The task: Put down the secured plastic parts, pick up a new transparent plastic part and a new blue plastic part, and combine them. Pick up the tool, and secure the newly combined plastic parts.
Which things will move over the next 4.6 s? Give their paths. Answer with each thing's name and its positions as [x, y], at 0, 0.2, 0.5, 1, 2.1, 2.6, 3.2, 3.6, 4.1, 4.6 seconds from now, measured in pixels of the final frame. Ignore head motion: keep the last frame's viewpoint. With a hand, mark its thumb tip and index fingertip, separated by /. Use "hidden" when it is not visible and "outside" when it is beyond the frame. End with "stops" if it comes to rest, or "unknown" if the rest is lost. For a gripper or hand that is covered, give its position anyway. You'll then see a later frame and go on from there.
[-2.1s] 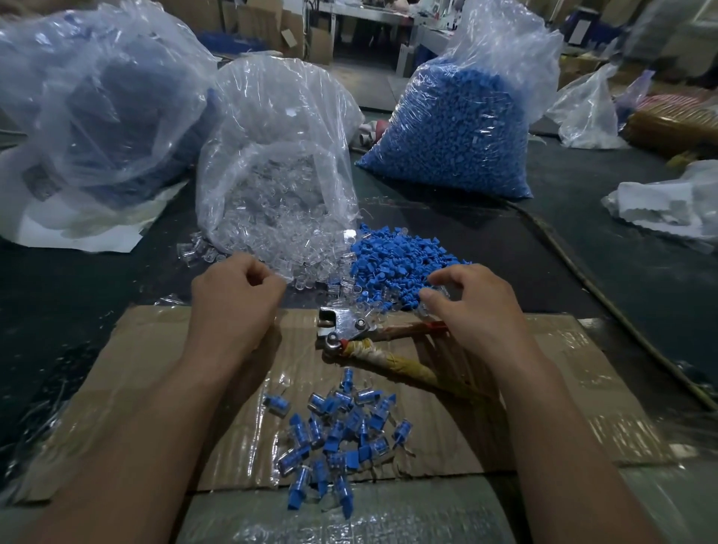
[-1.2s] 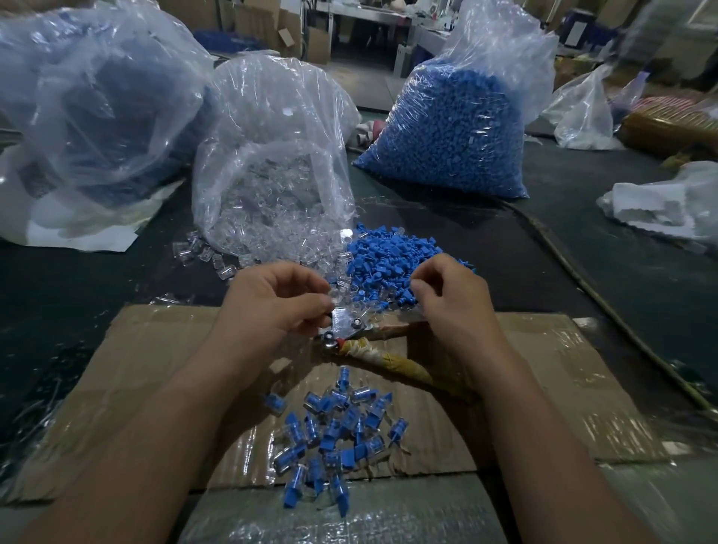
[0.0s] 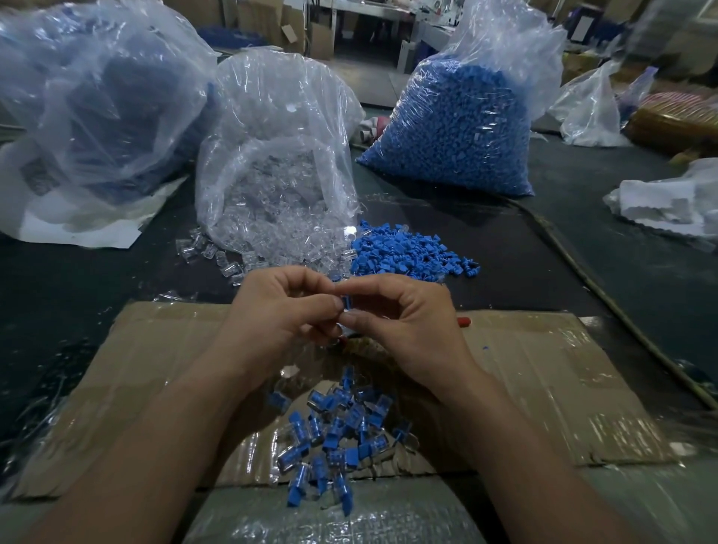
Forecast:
metal pliers with yellow-wrapped and red handles: [379, 349] [379, 349] [379, 349] [379, 349] [384, 327] [404, 273] [378, 292] stops
small transparent plastic part: [339, 302] [341, 303] [343, 302] [344, 306] [327, 288] [312, 271] [319, 276] stops
small blue plastic part: [347, 303] [349, 304] [352, 303] [351, 307] [329, 281] [315, 264] [317, 268] stops
left hand: [343, 311]/[339, 302] [345, 314]/[346, 304] [341, 309]/[349, 306] [348, 316]/[349, 307] [321, 289]/[323, 283] [311, 269]/[313, 264] [317, 271]/[319, 266] [314, 273]/[318, 269] stops
right hand: [336, 321]/[328, 283] [340, 322]/[334, 286] [344, 314]/[341, 277] [343, 317]/[340, 277] [387, 330]/[386, 319] [390, 289]/[413, 284] [366, 314]/[379, 296] [366, 317]/[374, 301] [370, 316]/[379, 309] [383, 320]/[372, 296]

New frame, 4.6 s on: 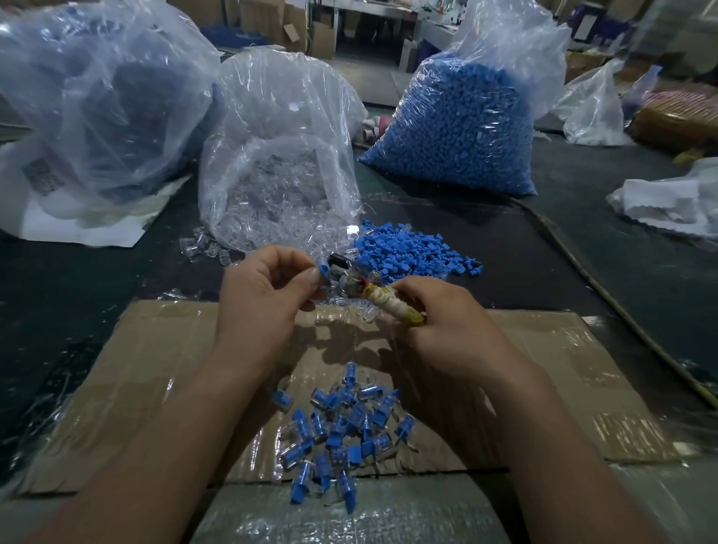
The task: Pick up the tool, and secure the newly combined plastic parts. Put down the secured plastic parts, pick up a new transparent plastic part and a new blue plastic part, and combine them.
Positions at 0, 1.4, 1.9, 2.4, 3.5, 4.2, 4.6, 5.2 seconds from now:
metal pliers with yellow-wrapped and red handles: [384, 296] [390, 347] stops
small transparent plastic part: hidden hidden [284, 288] [325, 281] [330, 285] [346, 295] [348, 291] [347, 299]
small blue plastic part: hidden hidden hidden hidden [400, 298] [350, 292] [354, 293] [354, 301]
left hand: [315, 271]/[319, 269] [263, 285]/[276, 268] [285, 281]/[282, 289] [316, 282]/[321, 276] [324, 286]/[326, 278] [351, 298]/[347, 290] [348, 298]/[349, 293] [347, 307]/[347, 299]
right hand: [387, 320]/[377, 295] [392, 300]/[397, 285] [435, 274]/[433, 277] [408, 281]/[415, 277] [397, 288]/[400, 287] [351, 297]/[349, 287] [342, 302]/[344, 274] [346, 317]/[344, 277]

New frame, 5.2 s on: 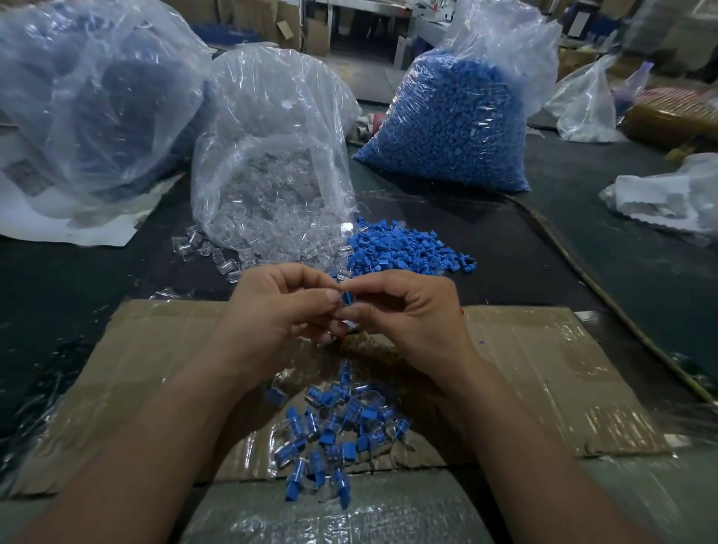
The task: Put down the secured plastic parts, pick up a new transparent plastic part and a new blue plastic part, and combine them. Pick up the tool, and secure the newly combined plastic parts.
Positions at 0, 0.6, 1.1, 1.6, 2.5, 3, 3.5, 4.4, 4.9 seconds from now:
metal pliers with yellow-wrapped and red handles: [378, 345] [378, 345] [378, 345] [383, 326] [374, 289] [375, 291] [371, 290] [380, 335] [385, 342]
small transparent plastic part: [340, 295] [345, 300] [328, 288] [322, 284] [313, 270] [315, 271] [312, 270] hidden hidden
small blue plastic part: [347, 297] [351, 301] [330, 281] [324, 276] [312, 262] [314, 264] [311, 262] hidden hidden
left hand: [340, 303]/[340, 296] [346, 308]/[344, 299] [323, 290]/[325, 287] [317, 284]/[319, 278] [311, 269]/[315, 264] [313, 270]/[317, 267] [308, 266]/[314, 265] [363, 367]/[359, 366] [283, 277]/[292, 262]
right hand: [340, 313]/[336, 273] [342, 314]/[342, 269] [390, 340]/[387, 292] [387, 336]/[383, 322] [366, 309]/[379, 289] [371, 314]/[371, 300] [370, 313]/[363, 287] [361, 373]/[364, 301] [373, 315]/[385, 286]

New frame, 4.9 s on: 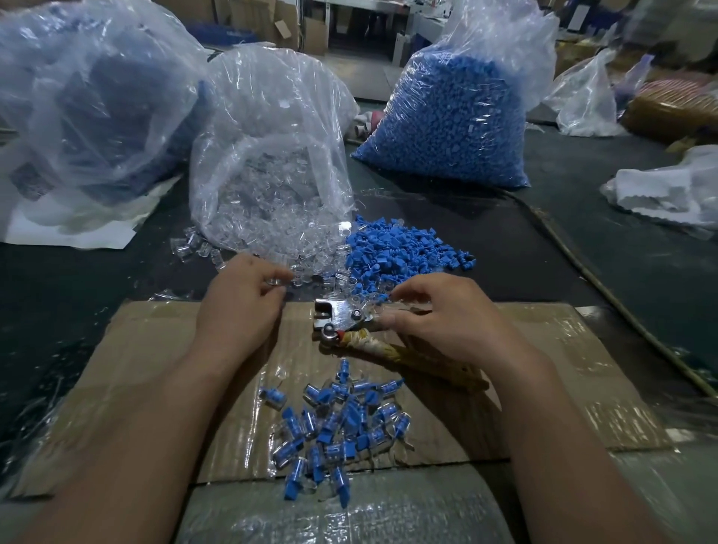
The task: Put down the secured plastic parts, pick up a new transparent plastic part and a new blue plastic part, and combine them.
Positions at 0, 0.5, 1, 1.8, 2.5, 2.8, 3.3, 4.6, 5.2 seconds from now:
small transparent plastic part: hidden [287, 279] [299, 264] [302, 266] [319, 279] [333, 285] [339, 288] [337, 296] [321, 283]
small blue plastic part: hidden hidden hidden hidden [366, 271] [340, 288] [344, 291] [344, 298] [323, 277]
left hand: [281, 278]/[290, 262] [283, 279]/[286, 265] [295, 261]/[301, 268] [299, 267]/[304, 267] [322, 285]/[322, 271] [334, 292]/[336, 280] [340, 296]/[342, 286] [337, 303]/[340, 299] [318, 285]/[318, 280]
right hand: [371, 314]/[383, 285] [393, 294]/[400, 281] [400, 278]/[396, 278] [375, 285]/[380, 295] [359, 278]/[353, 264] [341, 292]/[338, 281] [333, 299]/[335, 278] [340, 306]/[337, 279] [392, 330]/[390, 295]

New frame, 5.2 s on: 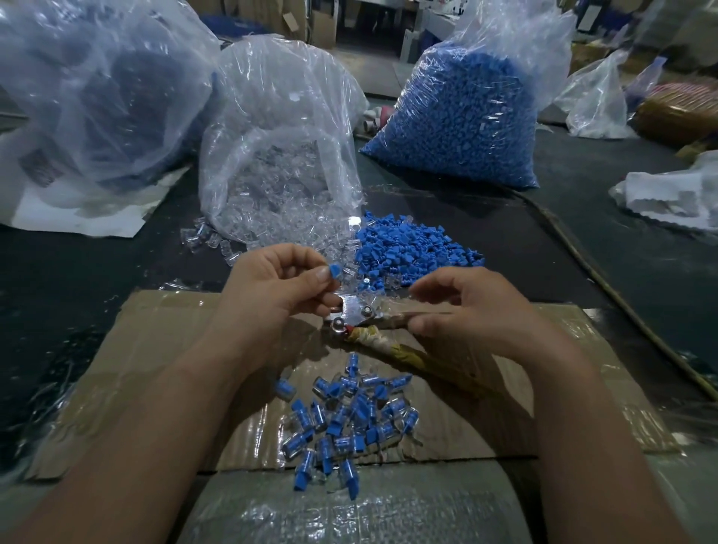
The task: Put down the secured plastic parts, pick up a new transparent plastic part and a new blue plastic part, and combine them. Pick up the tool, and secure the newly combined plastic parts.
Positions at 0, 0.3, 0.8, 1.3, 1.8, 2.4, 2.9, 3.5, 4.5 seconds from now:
metal pliers with yellow-wrapped and red handles: [393, 335] [393, 335] [396, 319] [405, 265] [391, 283] [384, 286] [382, 283] [386, 326] [387, 337]
small transparent plastic part: [333, 277] [331, 276] [328, 274] [321, 264] [329, 267] [326, 265] [319, 256] hidden hidden
small blue plastic part: [335, 270] [333, 269] [330, 268] [323, 256] [329, 259] [325, 257] [319, 250] hidden hidden
left hand: [330, 279]/[330, 274] [327, 278]/[328, 271] [322, 274]/[325, 268] [317, 262]/[319, 257] [324, 263]/[327, 258] [322, 262]/[327, 259] [313, 255]/[316, 252] [360, 362]/[366, 357] [323, 278]/[325, 276]
right hand: [401, 326]/[400, 291] [398, 373]/[389, 302] [405, 323]/[392, 312] [397, 286]/[414, 274] [379, 300]/[392, 278] [376, 306]/[383, 297] [382, 304]/[374, 278] [364, 355]/[371, 311] [367, 325]/[377, 292]

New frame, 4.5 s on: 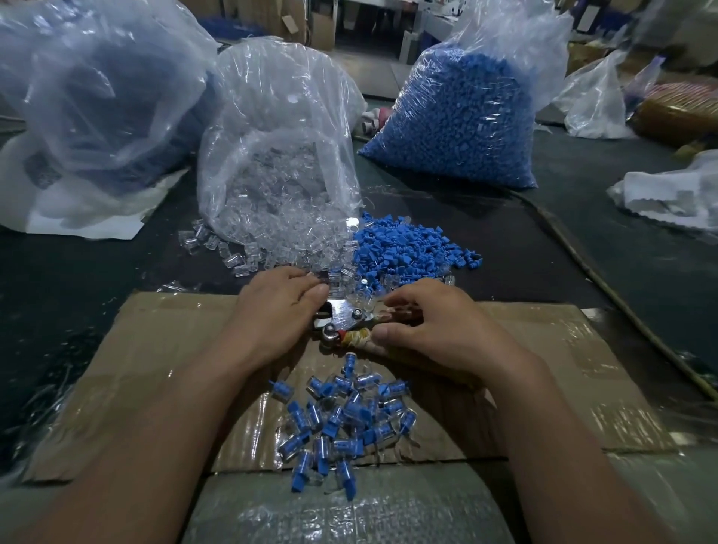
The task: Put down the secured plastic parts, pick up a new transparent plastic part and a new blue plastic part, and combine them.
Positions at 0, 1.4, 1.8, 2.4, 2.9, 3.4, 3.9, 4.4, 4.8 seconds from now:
small transparent plastic part: hidden [312, 260] [313, 255] [317, 263] [332, 272] [342, 283] [349, 289] stops
small blue plastic part: hidden hidden hidden [403, 269] [357, 284] [351, 289] [357, 289] [353, 298] [355, 295]
left hand: [321, 279]/[323, 277] [311, 257]/[318, 267] [311, 253]/[313, 264] [315, 260]/[318, 268] [328, 269]/[329, 277] [344, 288]/[343, 284] [354, 298]/[354, 287] [347, 298]/[346, 294] [344, 293]/[351, 294]
right hand: [365, 326]/[374, 293] [421, 269]/[418, 261] [400, 283]/[402, 254] [398, 269]/[394, 257] [343, 298]/[349, 276] [336, 306]/[339, 285] [340, 301]/[346, 280] [336, 319]/[340, 290] [341, 309]/[342, 284]

